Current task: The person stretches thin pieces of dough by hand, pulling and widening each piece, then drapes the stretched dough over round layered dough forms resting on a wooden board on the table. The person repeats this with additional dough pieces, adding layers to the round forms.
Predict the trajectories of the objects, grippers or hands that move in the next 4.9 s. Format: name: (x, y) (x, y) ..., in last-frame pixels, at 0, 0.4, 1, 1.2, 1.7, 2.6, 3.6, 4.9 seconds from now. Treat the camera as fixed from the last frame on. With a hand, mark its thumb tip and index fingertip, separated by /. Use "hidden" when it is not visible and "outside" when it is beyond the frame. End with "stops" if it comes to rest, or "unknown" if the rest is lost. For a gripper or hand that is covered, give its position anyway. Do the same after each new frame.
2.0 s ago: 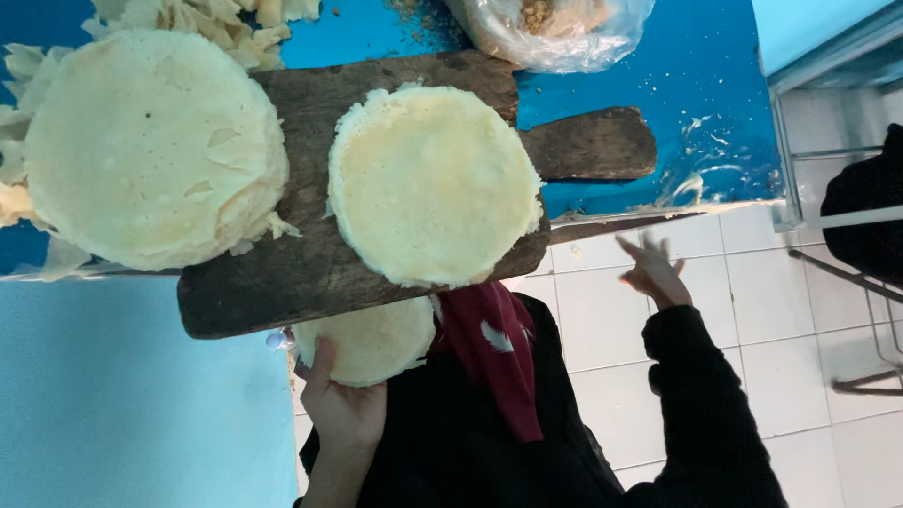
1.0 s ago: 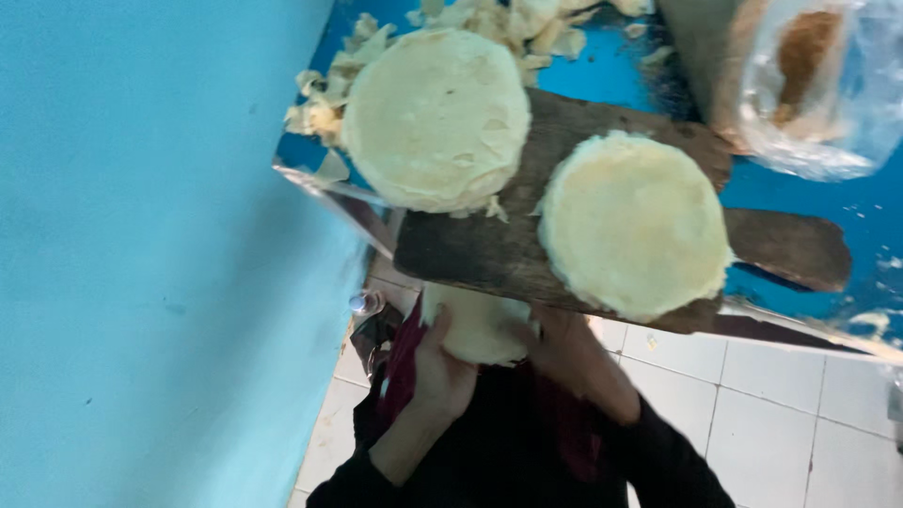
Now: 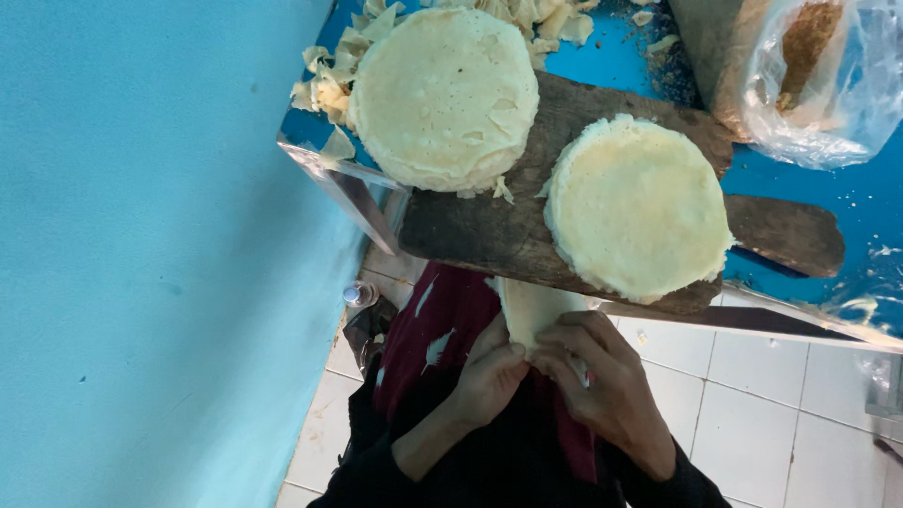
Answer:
small stack of thin round dough sheets: (539, 313) (543, 317) (544, 318) (541, 319) (535, 321) (526, 322) (526, 340) (517, 330)
thin round dough sheet: hidden hidden hidden hidden (557, 329) (547, 343) (575, 341) (629, 203)
left hand: (515, 343)/(541, 305) (525, 347)/(549, 304) (533, 352)/(554, 311) (527, 350)/(549, 308) (526, 328)/(537, 308) (500, 337)/(512, 314) (502, 319)/(516, 307) (483, 307)/(507, 299)
right hand: (543, 359)/(546, 339) (560, 353)/(557, 329) (565, 340)/(563, 329) (576, 330)/(574, 326) (603, 305)/(590, 292) (595, 304)/(586, 293) (618, 310)/(619, 296) (699, 193)/(708, 164)

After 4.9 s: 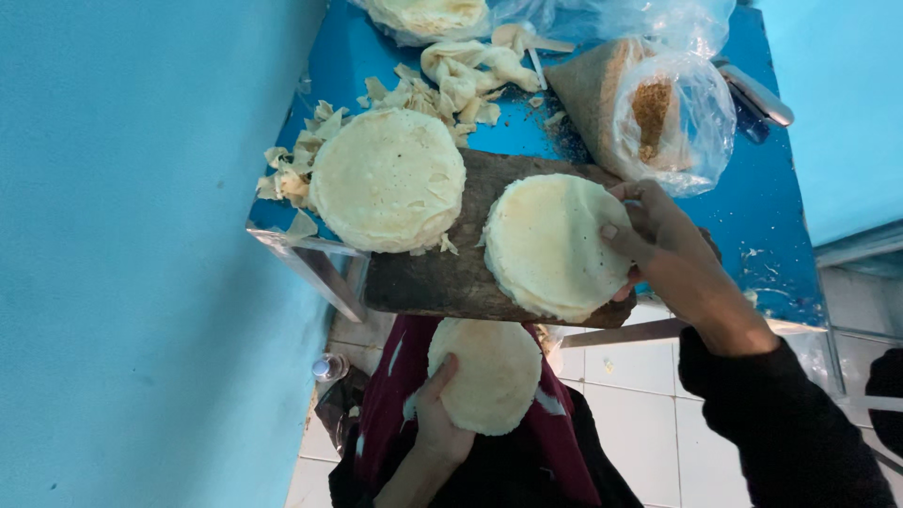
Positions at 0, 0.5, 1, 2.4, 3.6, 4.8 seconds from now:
small stack of thin round dough sheets: (485, 374) (490, 377) (490, 377) (512, 370) (506, 359) (516, 406)
thin round dough sheet: hidden hidden hidden hidden (537, 404) (566, 288)
left hand: (450, 356)/(472, 346) (455, 359)/(480, 348) (453, 360)/(478, 347) (492, 368)/(504, 343) (517, 401)/(502, 339) (493, 385)/(498, 347)
right hand: (606, 230)/(609, 206) (562, 305)/(566, 288) (556, 301)/(557, 288) (521, 424)/(522, 404) (544, 375)/(542, 374) (606, 251)/(606, 236)

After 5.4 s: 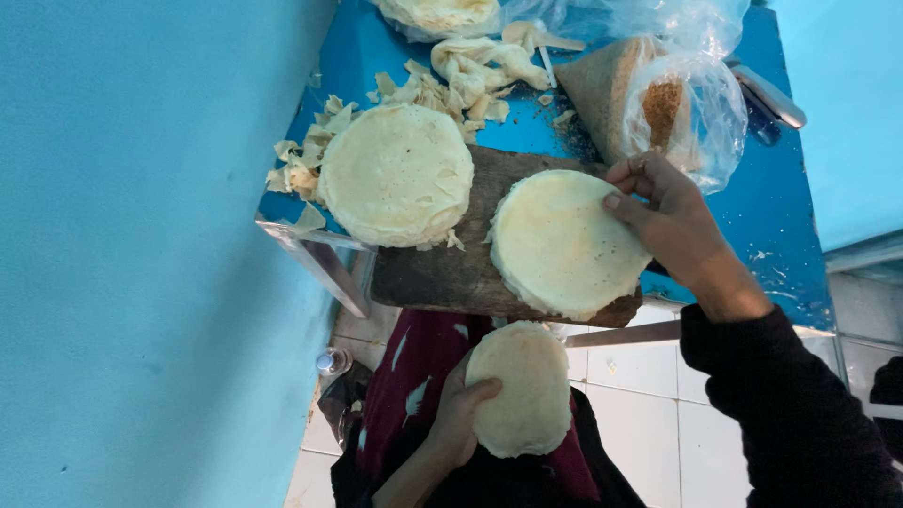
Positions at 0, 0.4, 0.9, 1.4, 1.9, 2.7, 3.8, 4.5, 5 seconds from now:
small stack of thin round dough sheets: (519, 388) (523, 390) (519, 361) (524, 360) (523, 365) (509, 373) (476, 374) (491, 371) (496, 373)
thin round dough sheet: hidden hidden hidden hidden hidden (526, 376) (695, 388) (568, 239) (570, 240)
left hand: (499, 381)/(505, 349) (500, 382)/(505, 348) (473, 354)/(500, 340) (498, 370)/(523, 357) (505, 376)/(524, 350) (504, 371)/(507, 346) (435, 364)/(450, 345) (454, 360)/(469, 344) (458, 362)/(472, 347)
right hand: (606, 200)/(608, 183) (601, 231)/(610, 182) (515, 438)/(516, 410) (519, 412)/(538, 376) (542, 385)/(545, 372) (537, 367)/(535, 357) (684, 366)/(676, 351) (612, 209)/(600, 187) (616, 224)/(613, 191)

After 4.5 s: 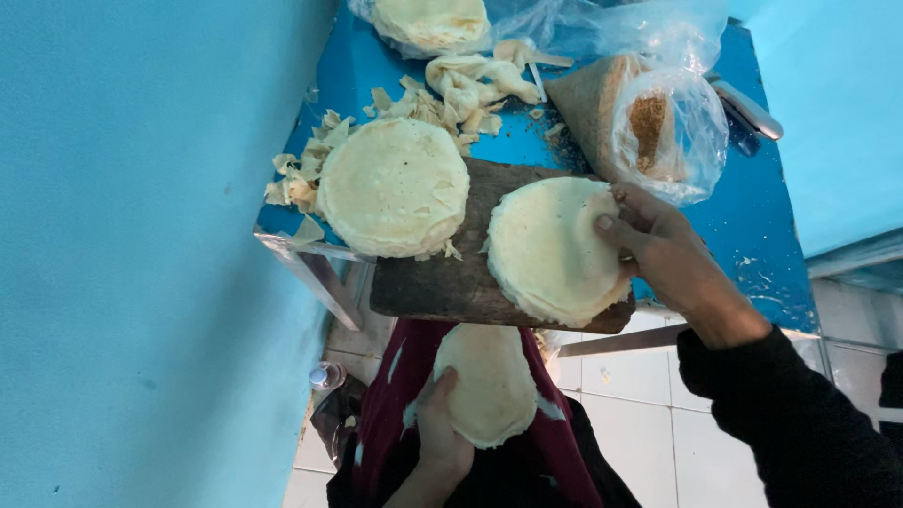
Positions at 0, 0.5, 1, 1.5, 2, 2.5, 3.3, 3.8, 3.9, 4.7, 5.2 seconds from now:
small stack of thin round dough sheets: (487, 381) (492, 384) (499, 387) (511, 368) (516, 371) (516, 371) (512, 373) (506, 375) (509, 374) (519, 380) (512, 378)
left hand: (450, 371)/(464, 355) (454, 373)/(467, 357) (463, 373)/(475, 357) (468, 369)/(495, 354) (489, 372)/(504, 345) (496, 373)/(503, 344) (494, 381)/(500, 349) (487, 372)/(492, 354) (496, 373)/(495, 355) (509, 398)/(478, 357) (512, 388)/(509, 357)
right hand: (602, 219)/(590, 198) (607, 234)/(603, 202) (565, 311)/(558, 250) (523, 419)/(523, 398) (534, 409)/(533, 389) (533, 401)/(530, 387) (529, 397)/(530, 387) (547, 375)/(540, 370) (546, 374)/(537, 360) (531, 371)/(528, 350) (526, 382)/(523, 377)

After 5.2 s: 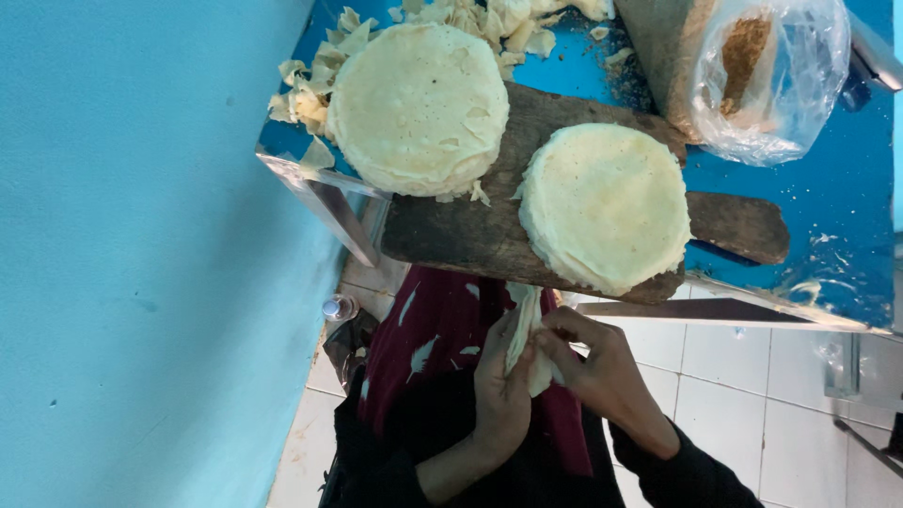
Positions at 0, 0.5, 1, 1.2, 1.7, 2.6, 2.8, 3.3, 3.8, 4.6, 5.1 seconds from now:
small stack of thin round dough sheets: (528, 334) (526, 330) (524, 327) (512, 334) (502, 327) (495, 327) (508, 330) (499, 326) (505, 330) (512, 338) (521, 341)
thin round dough sheet: hidden hidden hidden (534, 340) (529, 340) (581, 336) (644, 345) (649, 245) (608, 199) (595, 211) (602, 203)
left hand: (527, 345)/(527, 313) (530, 346)/(539, 330) (528, 331)/(534, 321) (501, 322)/(515, 313) (515, 330)/(505, 307) (465, 317)/(477, 302) (468, 316)/(479, 300) (470, 314)/(480, 301) (480, 316)/(489, 303) (495, 319)/(506, 310) (482, 315)/(512, 307)
right hand: (542, 339)/(539, 334) (544, 347)/(534, 342) (547, 356)/(545, 348) (563, 344)/(554, 336) (525, 346)/(532, 313) (617, 316)/(611, 298) (684, 339)/(681, 317) (767, 230)/(733, 184) (674, 166)/(657, 134) (557, 154)/(555, 139) (560, 359)/(561, 339)

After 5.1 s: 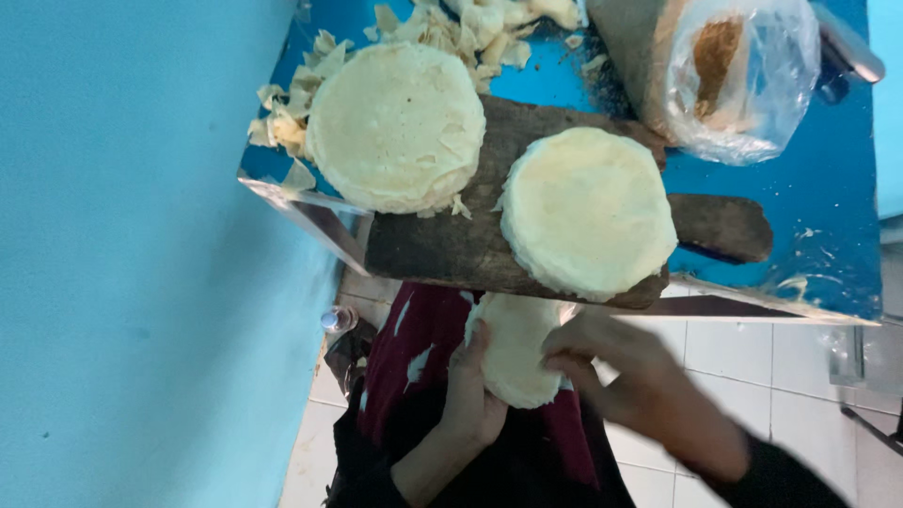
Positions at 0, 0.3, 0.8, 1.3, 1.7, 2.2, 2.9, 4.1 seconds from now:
small stack of thin round dough sheets: (515, 347) (518, 340) (518, 341) (525, 362) (490, 350) (501, 349) (508, 355) (517, 339)
thin round dough sheet: hidden hidden (540, 350) (589, 340) (728, 377) (586, 205) stops
left hand: (475, 323)/(505, 313) (499, 339)/(515, 320) (522, 343)/(532, 328) (500, 340)/(516, 326) (474, 338)/(486, 324) (482, 334)/(497, 320) (490, 338)/(504, 325) (496, 345)/(521, 334)
right hand: (551, 366)/(551, 346) (535, 378)/(537, 366) (545, 358)/(549, 333) (615, 337)/(608, 314) (716, 337)/(711, 337) (651, 157)/(631, 167) (663, 182)/(670, 156) (525, 355)/(537, 343)

